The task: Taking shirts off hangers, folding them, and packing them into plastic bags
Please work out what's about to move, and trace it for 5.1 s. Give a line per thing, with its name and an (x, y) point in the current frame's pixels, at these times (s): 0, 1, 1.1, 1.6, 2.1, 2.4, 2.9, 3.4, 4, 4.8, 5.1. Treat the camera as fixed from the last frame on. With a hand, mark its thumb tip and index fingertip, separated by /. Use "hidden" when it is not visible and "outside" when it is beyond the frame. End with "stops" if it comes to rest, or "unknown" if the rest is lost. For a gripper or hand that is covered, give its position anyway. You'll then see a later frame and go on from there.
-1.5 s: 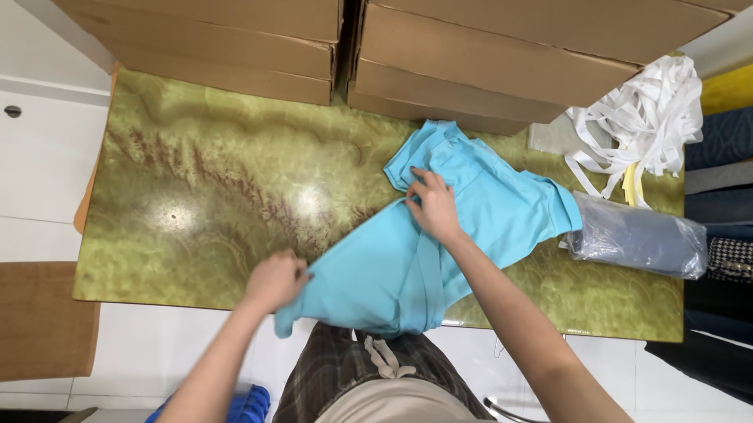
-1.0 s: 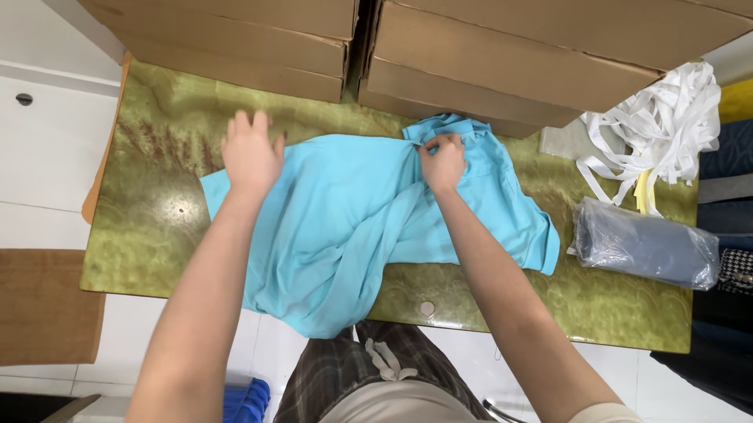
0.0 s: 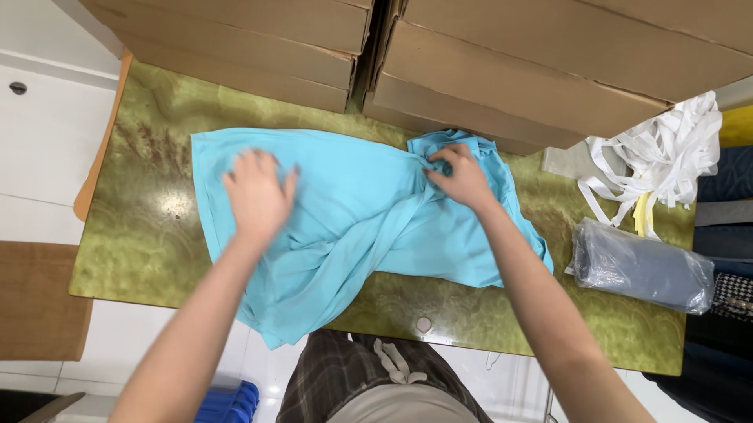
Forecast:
turquoise shirt: (371, 217) (367, 218) (367, 220) (353, 197) (360, 191) (364, 194) (374, 208) (375, 237) (374, 239) (383, 216) (385, 227)
left hand: (293, 178)/(268, 167) (280, 266)/(280, 265) (271, 250)/(271, 251) (232, 121)/(223, 118) (243, 177)/(208, 148) (235, 168)/(203, 150) (206, 168)/(189, 172) (207, 170)/(185, 157) (450, 181)/(425, 155) (461, 232)/(474, 227) (455, 277)/(471, 263)
right hand: (429, 174)/(431, 161) (420, 196)/(423, 190) (419, 193)/(423, 188) (406, 161)/(418, 153) (496, 249)/(537, 261) (512, 254)/(534, 271) (523, 267)/(528, 271) (534, 298)/(538, 307) (504, 197)/(529, 180) (540, 254)/(553, 248) (539, 292)/(544, 282)

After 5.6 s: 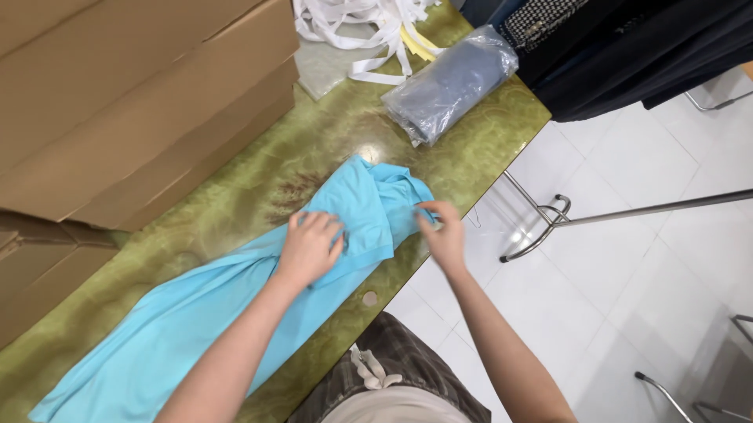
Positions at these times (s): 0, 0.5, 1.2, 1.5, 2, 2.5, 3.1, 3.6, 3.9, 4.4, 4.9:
turquoise shirt: (259, 305) (294, 285) (295, 276) (286, 275) (279, 288) (306, 264) (288, 285) (291, 291) (305, 269) (307, 262) (313, 261)
left hand: (341, 237)/(343, 227) (369, 177)/(384, 168) (337, 169)/(341, 154) (301, 195)/(308, 182) (325, 182)/(341, 170) (324, 145)/(323, 146) (289, 224)/(286, 214) (291, 205)/(325, 165) (299, 168)/(308, 158) (291, 232)/(284, 198) (290, 213)/(298, 160)
right hand: (415, 217)/(416, 208) (421, 207)/(432, 203) (407, 193)/(412, 180) (355, 248)/(355, 224) (365, 212)/(378, 191) (376, 192)/(380, 175) (342, 226)/(351, 215) (334, 224)/(348, 193) (346, 194)/(343, 162) (332, 229)/(326, 196) (323, 216)/(317, 173)

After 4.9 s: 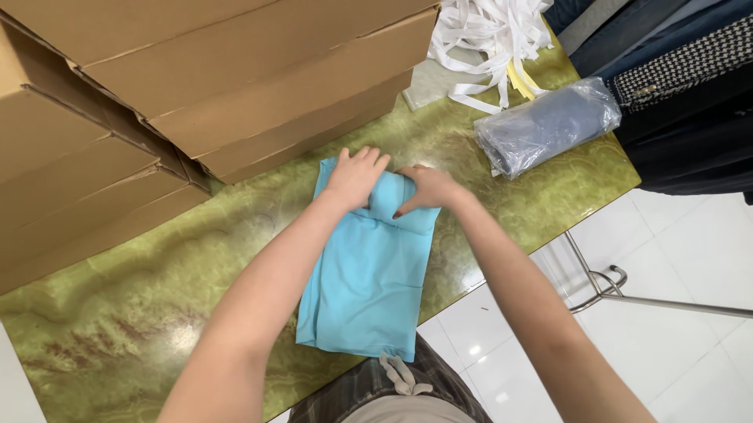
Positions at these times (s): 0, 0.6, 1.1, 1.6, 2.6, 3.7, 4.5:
turquoise shirt: (371, 256) (373, 245) (374, 253) (374, 236) (372, 241) (375, 241) (293, 250)
left hand: (361, 206)/(383, 160) (362, 213)/(370, 188) (359, 230)/(361, 190) (351, 213)/(359, 186) (358, 241)/(353, 205) (384, 259)/(369, 218) (322, 255)/(293, 215)
right hand: (395, 217)/(398, 176) (397, 226)/(393, 197) (387, 223)/(386, 185) (387, 223)/(388, 187) (383, 239)/(377, 199) (390, 235)/(397, 207) (292, 202)/(285, 177)

